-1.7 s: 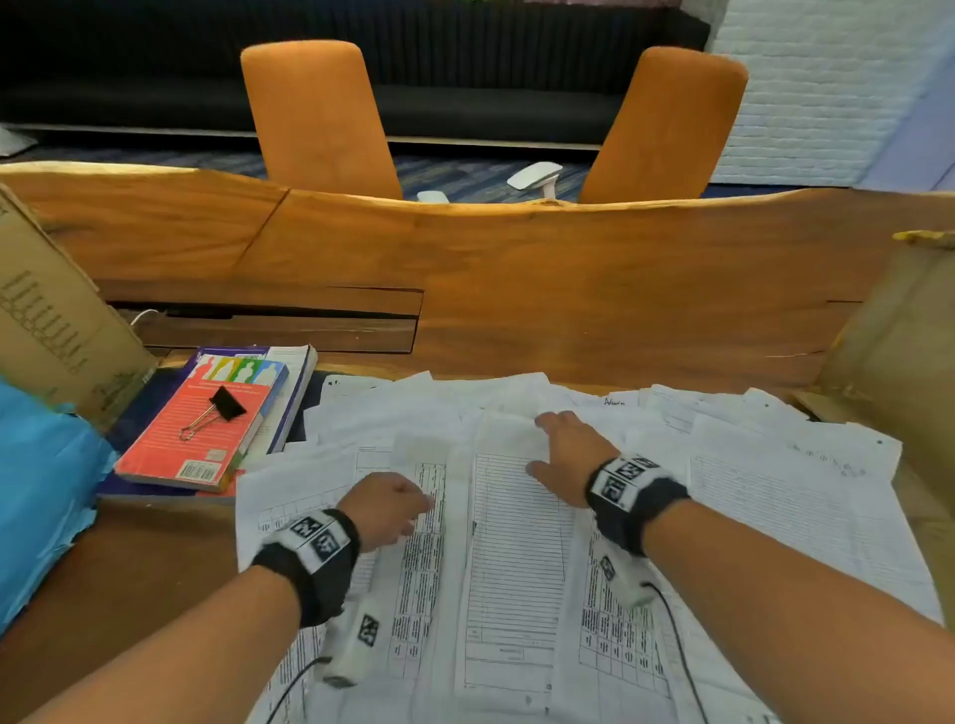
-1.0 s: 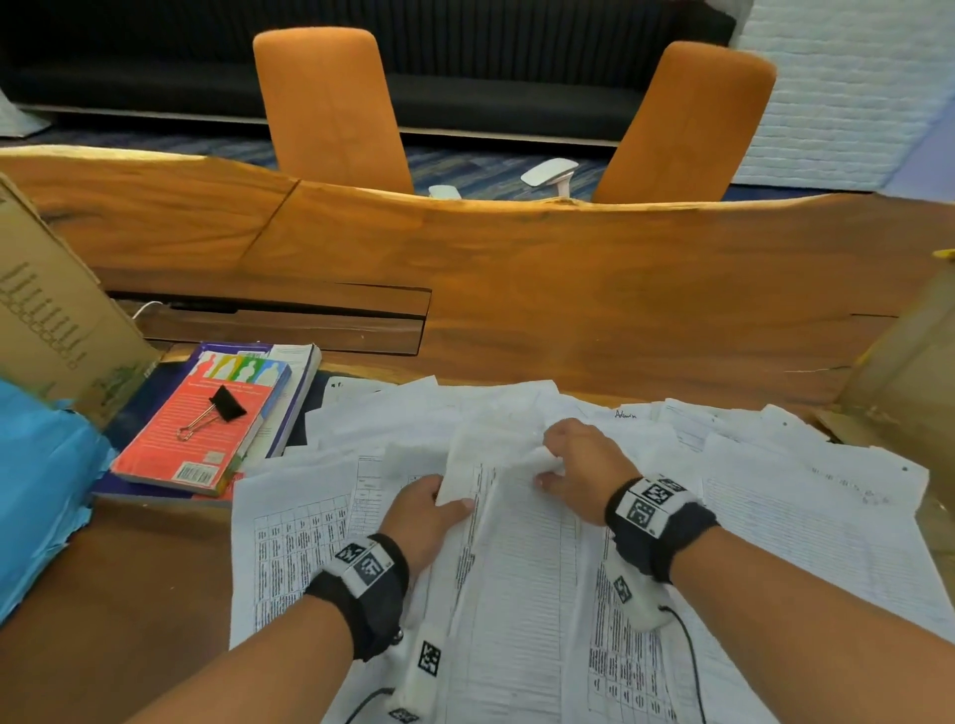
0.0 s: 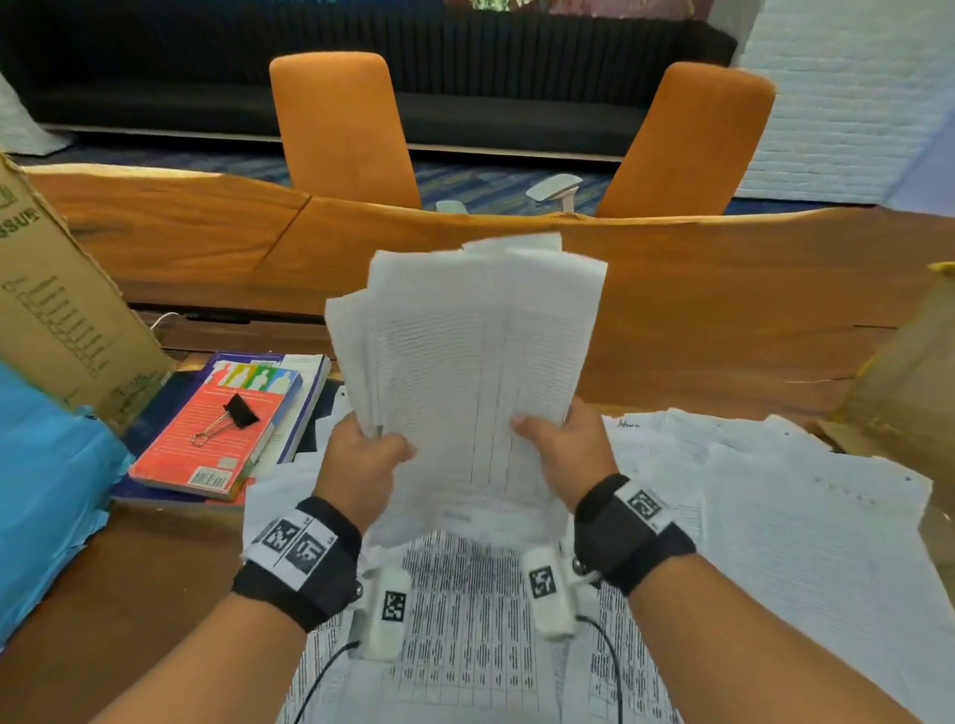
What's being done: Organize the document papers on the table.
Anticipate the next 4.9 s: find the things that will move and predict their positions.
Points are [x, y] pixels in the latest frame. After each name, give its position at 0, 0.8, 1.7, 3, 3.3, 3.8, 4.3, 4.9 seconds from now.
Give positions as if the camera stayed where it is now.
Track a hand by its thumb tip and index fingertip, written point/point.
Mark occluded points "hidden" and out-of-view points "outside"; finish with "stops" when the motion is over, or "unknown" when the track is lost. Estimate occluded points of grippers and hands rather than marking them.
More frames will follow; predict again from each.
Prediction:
stack of printed papers: [470, 388] [404, 441] [360, 470] [427, 422] [342, 405] [281, 414] [224, 415] [223, 395]
lined log sheet: [821, 575] [779, 599] [752, 614] hidden hidden hidden hidden hidden
printed table sheet marked I.T: [627, 627] [627, 627] [627, 627] [627, 627] [639, 614] [629, 594] [517, 586] [408, 570]
left hand: [414, 442]/[424, 412] [342, 458]/[346, 444] [312, 505]/[309, 483] [375, 456]/[370, 442] [300, 458]/[293, 439] [244, 463]/[237, 441] [191, 464]/[182, 445] [190, 446]/[186, 433]
right hand: [514, 418]/[517, 397] [727, 470]/[724, 427] [680, 485]/[686, 486] [598, 384]/[616, 336] [635, 541]/[647, 489] [603, 481]/[605, 486] [489, 490]/[482, 468] [481, 479]/[473, 477]

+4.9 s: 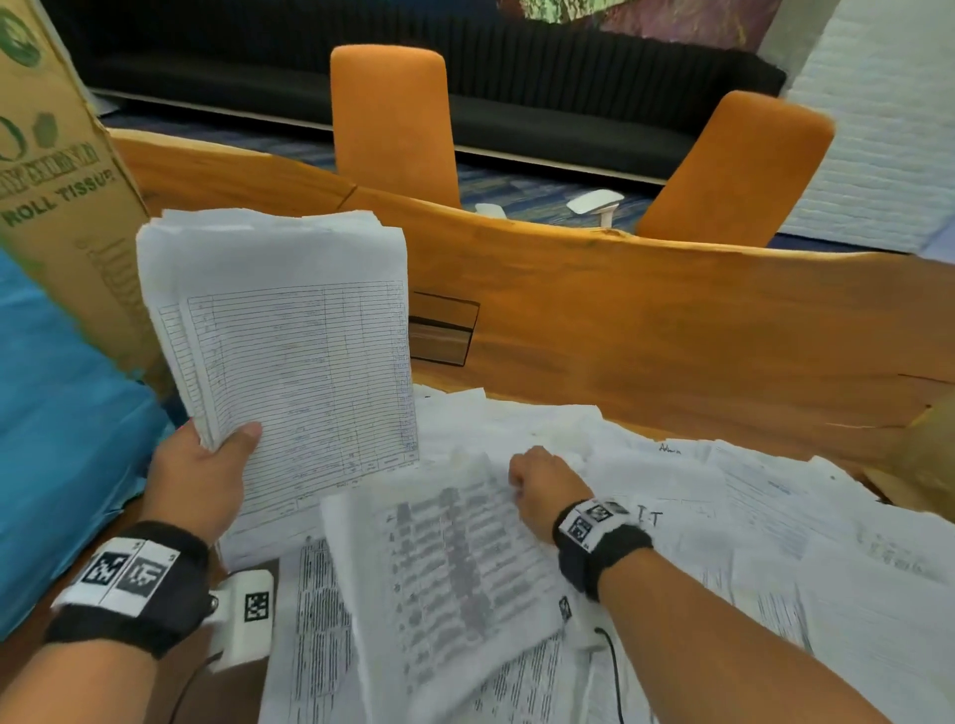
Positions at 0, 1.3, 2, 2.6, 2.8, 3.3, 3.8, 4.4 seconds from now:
stack of printed papers: [286, 376] [433, 391] [492, 415] [520, 384] [497, 417] [509, 469] [500, 467] [494, 467]
printed table sheet marked I.T: [455, 575] [467, 431] hidden hidden hidden hidden hidden hidden
left hand: [253, 424]/[246, 410] [375, 438]/[394, 421] [424, 412]/[438, 379] [409, 470]/[406, 466] [387, 453]/[391, 431] [387, 472]/[386, 435] [365, 440]/[322, 375] [458, 416]/[445, 436]
right hand: [527, 489]/[519, 487] [508, 318]/[514, 315] [559, 399]/[561, 368] [564, 424]/[574, 404] [588, 457]/[586, 432] [636, 482]/[613, 442] [608, 444]/[596, 426] [704, 472]/[699, 442]

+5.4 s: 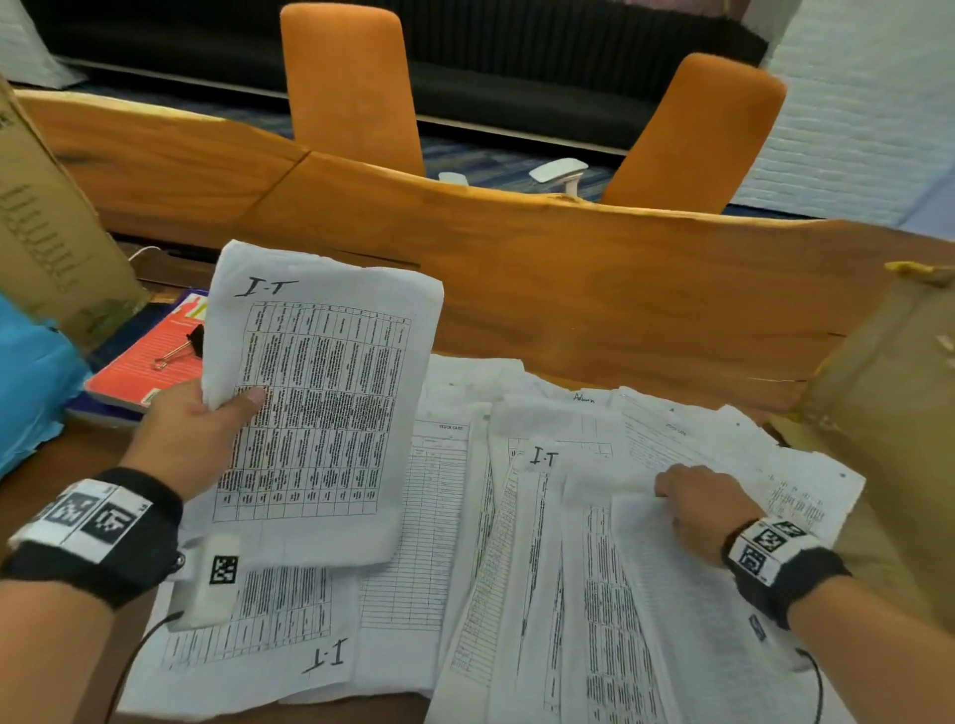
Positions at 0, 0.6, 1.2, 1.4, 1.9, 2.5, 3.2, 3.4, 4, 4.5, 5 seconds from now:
stack of printed papers: [316, 406] [322, 396] [342, 389] [348, 384] [406, 367] [439, 344] [456, 367] [453, 361] [398, 326] [422, 398] [430, 345]
lined form sheets: [701, 620] [670, 620] [644, 606] [630, 596] [492, 442] [423, 331] hidden hidden hidden hidden hidden
left hand: [260, 386]/[264, 386] [270, 374]/[271, 365] [291, 365]/[294, 357] [300, 355]/[304, 356] [363, 337]/[369, 345] [409, 344]/[402, 327] [407, 406]/[406, 383] [396, 400]/[387, 382] [296, 335]/[296, 320] [323, 407]/[327, 395] [382, 331]/[396, 290]
right hand: [682, 510]/[658, 500] [636, 510]/[626, 500] [648, 510]/[629, 484] [641, 509]/[618, 478] [550, 333]/[544, 331] [460, 235]/[472, 227] [492, 386]/[501, 349] [496, 379]/[497, 374] [554, 370]/[574, 335] [519, 403]/[528, 382] [503, 309]/[493, 280]

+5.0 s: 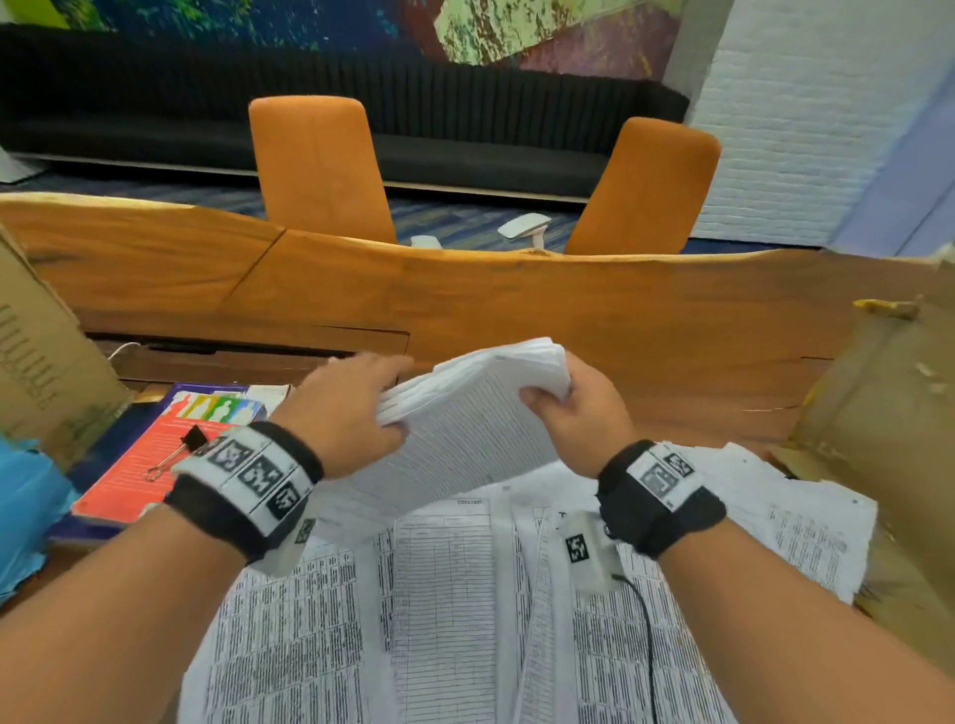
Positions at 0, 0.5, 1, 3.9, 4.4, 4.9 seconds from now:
stack of printed papers: [455, 433] [346, 415] [320, 434] hidden [218, 406] [257, 416]
printed table sheet marked I.T: [634, 634] [618, 631] [621, 641] hidden [233, 407] [271, 418]
printed table sheet marked I.T: [291, 634] [291, 634] [291, 634] [326, 605] [589, 610] [578, 623]
left hand: [405, 423]/[412, 379] [294, 417]/[296, 419] [270, 440]/[268, 433] unknown
right hand: [525, 389]/[514, 364] [601, 555]/[606, 508] [618, 550]/[627, 515] [401, 487]/[403, 482] [594, 506]/[582, 477] [561, 526]/[556, 513]

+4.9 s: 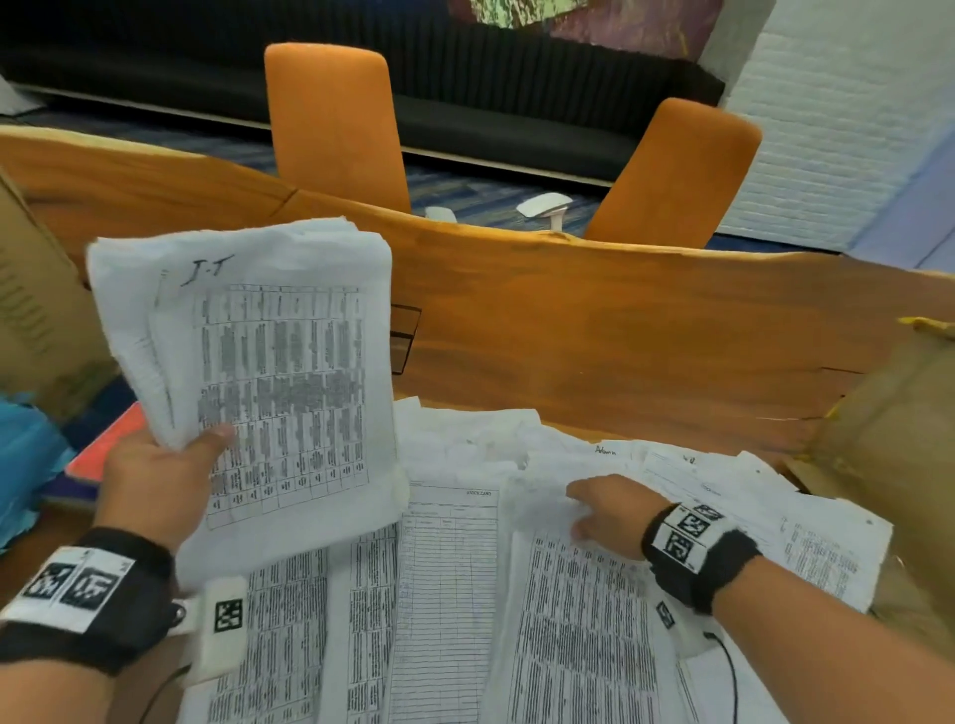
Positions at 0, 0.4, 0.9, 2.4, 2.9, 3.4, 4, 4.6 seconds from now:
stack of printed papers: [266, 391] [405, 398] [465, 464] [452, 414] [485, 481] [465, 484] [491, 447] [396, 494]
printed table sheet marked I.T: [582, 627] [478, 533] [476, 489] hidden hidden hidden hidden hidden
handwritten log sheet: hidden hidden [769, 653] [769, 653] [769, 653] [769, 653] [769, 653] [707, 599]
left hand: [228, 419]/[232, 423] [378, 457]/[368, 472] [402, 437]/[408, 420] [352, 431]/[354, 414] [367, 490]/[367, 459] [348, 501]/[372, 476] [428, 475]/[411, 449] [345, 497]/[349, 494]
right hand: [572, 528]/[567, 512] [500, 371]/[505, 368] [517, 351]/[538, 308] [592, 451]/[608, 412] [605, 493]/[598, 448] [530, 476]/[517, 413] [562, 449]/[564, 463] [680, 500]/[691, 463]

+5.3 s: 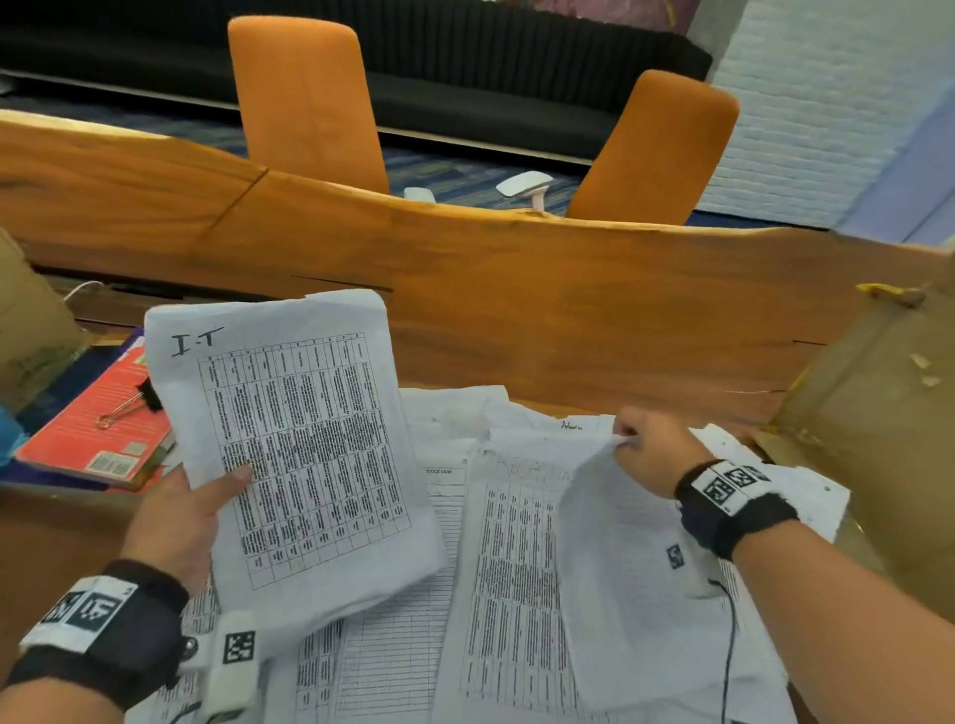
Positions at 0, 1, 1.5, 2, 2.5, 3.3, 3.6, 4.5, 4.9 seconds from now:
stack of printed papers: [298, 463] [265, 443] [281, 429] [411, 434] [399, 449] [195, 406] [211, 403] [236, 424] [240, 422]
handwritten log sheet: [649, 582] [595, 620] [559, 605] [410, 474] [361, 456] hidden hidden hidden hidden
lined log sheet: [395, 634] [395, 634] [395, 634] [395, 634] [395, 634] [438, 591] [524, 581] [657, 581] [644, 598]
left hand: [250, 467]/[254, 444] [219, 456]/[222, 427] [233, 432]/[233, 402] [343, 425]/[363, 440] [337, 434]/[345, 422] [135, 424]/[135, 409] [151, 417]/[149, 397] [185, 444]/[186, 428] [185, 441]/[185, 419]
right hand: [624, 443]/[622, 446] [561, 514]/[562, 500] [539, 488]/[532, 492] [423, 344]/[433, 335] [380, 329]/[410, 322] [420, 504]/[434, 481] [536, 495]/[542, 491] [656, 484]/[663, 452] [627, 474]/[614, 480]

